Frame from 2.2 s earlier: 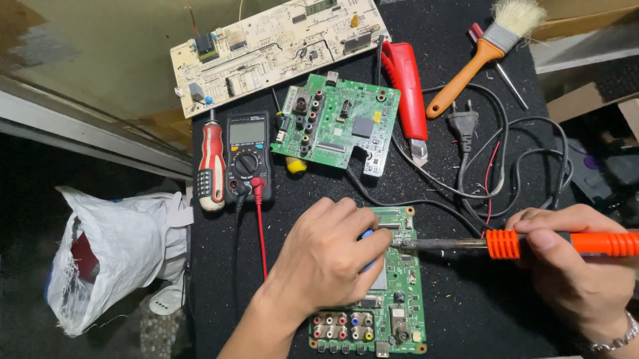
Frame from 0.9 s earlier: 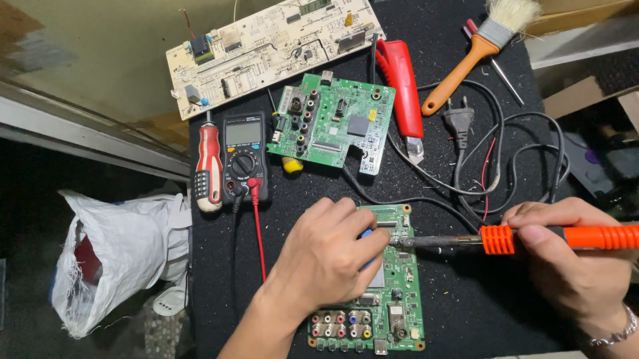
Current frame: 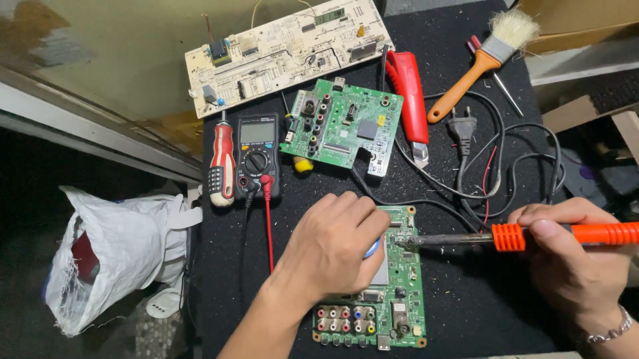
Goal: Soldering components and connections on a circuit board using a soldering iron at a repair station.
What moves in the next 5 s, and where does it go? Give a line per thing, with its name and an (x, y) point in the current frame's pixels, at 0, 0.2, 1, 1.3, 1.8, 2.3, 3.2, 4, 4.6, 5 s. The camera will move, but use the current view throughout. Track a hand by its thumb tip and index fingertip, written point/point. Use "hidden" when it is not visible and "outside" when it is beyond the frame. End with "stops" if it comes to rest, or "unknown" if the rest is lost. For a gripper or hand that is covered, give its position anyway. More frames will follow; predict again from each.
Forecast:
left hand: (377, 235)/(372, 232) (374, 239)/(375, 236) (380, 243)/(378, 242) (379, 242)/(380, 241) (382, 243)/(382, 240) (384, 244)/(382, 242) (380, 242)/(382, 238) (374, 239)/(386, 228) (371, 238)/(382, 231) (370, 241)/(380, 231)
right hand: (537, 222)/(531, 225) (529, 222)/(527, 224) (527, 224)/(525, 225) (526, 223)/(524, 224) (527, 224)/(523, 223) (527, 224)/(524, 223) (529, 225)/(525, 223) (531, 214)/(525, 215) (526, 216)/(520, 215) (524, 216)/(519, 219)

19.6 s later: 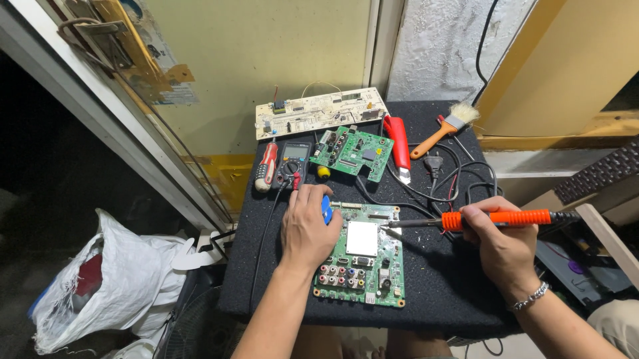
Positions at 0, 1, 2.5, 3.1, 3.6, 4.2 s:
orange-handled soldering iron: (456, 221) (473, 214) (584, 214) (473, 224) (462, 234) (467, 237)
blue solder wire spool: (326, 209) (326, 209) (327, 207) (317, 199) stops
left hand: (335, 210)/(328, 195) (336, 210)/(328, 195) (346, 195)/(347, 184) (356, 219)/(356, 214) (352, 217)/(351, 214) (350, 214)/(348, 209)
right hand: (467, 206)/(465, 218) (487, 198)/(483, 211) (602, 226)/(598, 215) (495, 227)/(477, 219) (485, 235)/(470, 228) (491, 236)/(477, 230)

